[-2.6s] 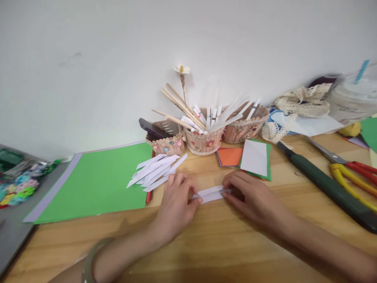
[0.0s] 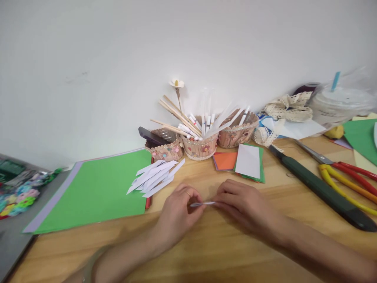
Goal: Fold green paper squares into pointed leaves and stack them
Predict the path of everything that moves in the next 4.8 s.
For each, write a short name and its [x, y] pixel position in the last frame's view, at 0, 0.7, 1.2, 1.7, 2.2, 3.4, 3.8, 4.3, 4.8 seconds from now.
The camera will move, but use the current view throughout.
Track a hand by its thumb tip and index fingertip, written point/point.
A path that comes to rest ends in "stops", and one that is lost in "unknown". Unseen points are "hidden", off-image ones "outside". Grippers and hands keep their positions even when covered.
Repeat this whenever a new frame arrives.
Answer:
narrow folded white paper leaf: [204, 204] [214, 216] [214, 212] [163, 170] hidden hidden hidden hidden hidden
small white paper sheet: [248, 160] [248, 160] [248, 160] [248, 161] [244, 162] [211, 201] stops
stack of small green papers: [262, 165] [262, 165] [262, 165] [262, 165] [248, 167] [245, 162] stops
left hand: [201, 203]/[201, 203] [211, 216]/[206, 221] [195, 211]/[201, 223] [157, 168]/[154, 163] [175, 179]/[178, 178] [195, 208]/[199, 215] [194, 206]/[197, 212] [192, 206]/[192, 208] [191, 204]/[191, 209]
right hand: [215, 202]/[214, 207] [226, 215]/[233, 224] [239, 209]/[231, 220] [262, 171]/[244, 161] [258, 166]/[250, 169] [227, 198]/[230, 206] [226, 197]/[230, 204] [226, 196]/[227, 200] [223, 192]/[228, 199]

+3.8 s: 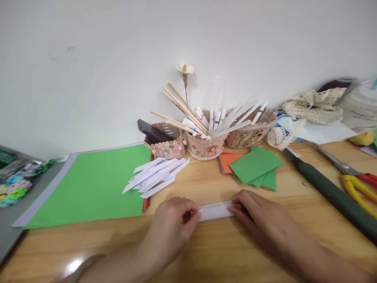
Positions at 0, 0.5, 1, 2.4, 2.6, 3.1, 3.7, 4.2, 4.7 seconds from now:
left hand: [196, 212]/[199, 219] [194, 211]/[194, 213] [192, 209]/[193, 215] [192, 208]/[192, 216] [193, 209]/[192, 215] [192, 210]/[191, 216] [194, 208]/[208, 207] [201, 221]/[220, 213] [202, 231]/[213, 213]
right hand: [233, 206]/[236, 213] [233, 204]/[234, 208] [229, 200]/[234, 208] [233, 202]/[233, 202] [233, 203]/[234, 202] [233, 203]/[236, 204] [234, 201]/[238, 209] [247, 250]/[221, 226] [246, 242]/[225, 223]

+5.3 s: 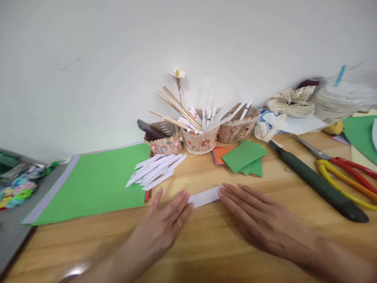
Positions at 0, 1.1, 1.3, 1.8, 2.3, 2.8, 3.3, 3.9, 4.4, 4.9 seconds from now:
small white paper sheet: [205, 197] [210, 197] [213, 194] [215, 200] [210, 200] [211, 201] [210, 203] [212, 187] [209, 185] [209, 183]
left hand: [183, 220]/[192, 205] [177, 213]/[188, 202] [202, 208]/[201, 188] [209, 201]/[215, 192] [204, 200]/[210, 195] [202, 202]/[211, 197] [202, 202]/[207, 199] [201, 207]/[203, 206] [199, 206]/[201, 205] [200, 209]/[195, 213]
right hand: [239, 218]/[219, 200] [252, 209]/[235, 195] [234, 198]/[228, 185] [235, 220]/[217, 210] [228, 212]/[211, 204] [227, 210]/[213, 200] [224, 218]/[217, 217] [218, 204]/[216, 206] [215, 209]/[206, 204] [213, 196]/[216, 202]

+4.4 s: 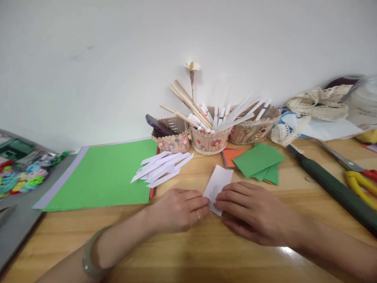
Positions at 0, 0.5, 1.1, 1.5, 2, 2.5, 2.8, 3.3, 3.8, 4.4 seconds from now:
small white paper sheet: [217, 189] [218, 187] [217, 187] [218, 186] [217, 200] [234, 221] stops
left hand: [206, 210]/[208, 209] [206, 213]/[201, 217] [206, 211]/[204, 215] [213, 211]/[203, 213] [203, 199]/[200, 199] [207, 205]/[213, 201] [207, 206]/[215, 201] [206, 205]/[216, 199] [205, 204]/[215, 199] [204, 207]/[214, 199]
right hand: [224, 216]/[214, 209] [221, 201]/[224, 207] [223, 198]/[224, 206] [223, 198]/[224, 205] [224, 219]/[214, 213] [224, 194]/[224, 197] [224, 191]/[224, 193] [224, 192]/[221, 196] [225, 200]/[219, 198] [226, 200]/[220, 198]

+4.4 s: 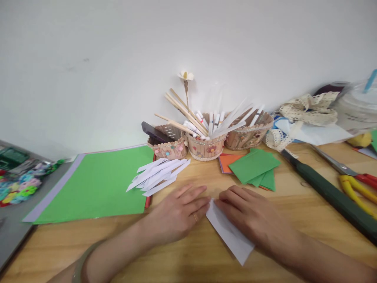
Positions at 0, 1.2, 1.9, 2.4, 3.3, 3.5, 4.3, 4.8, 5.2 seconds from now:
small white paper sheet: [229, 230] [229, 229] [215, 199] [213, 199] [213, 197] [213, 197] [218, 209] [224, 221] [224, 230]
left hand: [201, 216]/[210, 207] [197, 213]/[210, 208] [203, 221]/[209, 218] [200, 221]/[195, 225] [205, 220]/[199, 223] [204, 220]/[199, 223] [201, 211]/[199, 209] [202, 217]/[207, 210] [202, 218]/[210, 212]
right hand: [222, 208]/[216, 205] [249, 225]/[239, 229] [223, 212]/[223, 218] [216, 217]/[219, 226] [217, 209]/[219, 217] [218, 209]/[220, 218] [227, 240]/[213, 233] [223, 210]/[215, 209] [222, 199]/[225, 203]

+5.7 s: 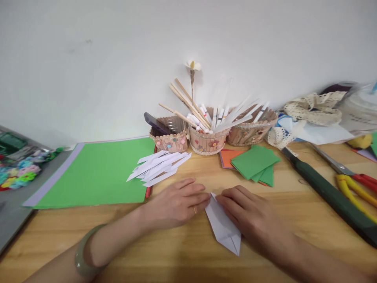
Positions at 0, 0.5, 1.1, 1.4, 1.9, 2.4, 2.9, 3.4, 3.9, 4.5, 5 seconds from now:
small white paper sheet: [224, 224] [223, 223] [224, 224] [224, 224] [223, 225] [223, 226] [219, 201] stops
left hand: [200, 209]/[209, 204] [202, 207]/[212, 202] [205, 207]/[211, 202] [203, 209]/[212, 203] [204, 212]/[212, 203] [206, 213]/[213, 203] [203, 204]/[209, 197] [200, 203]/[207, 196] [197, 206]/[206, 200] stops
right hand: [227, 206]/[217, 204] [226, 206]/[217, 205] [226, 205]/[215, 206] [224, 204]/[213, 203] [226, 207]/[213, 201] [242, 218]/[225, 205] [219, 195]/[207, 189] [218, 197]/[207, 192] [218, 198]/[207, 191] [217, 200]/[205, 192] [218, 197]/[212, 187]

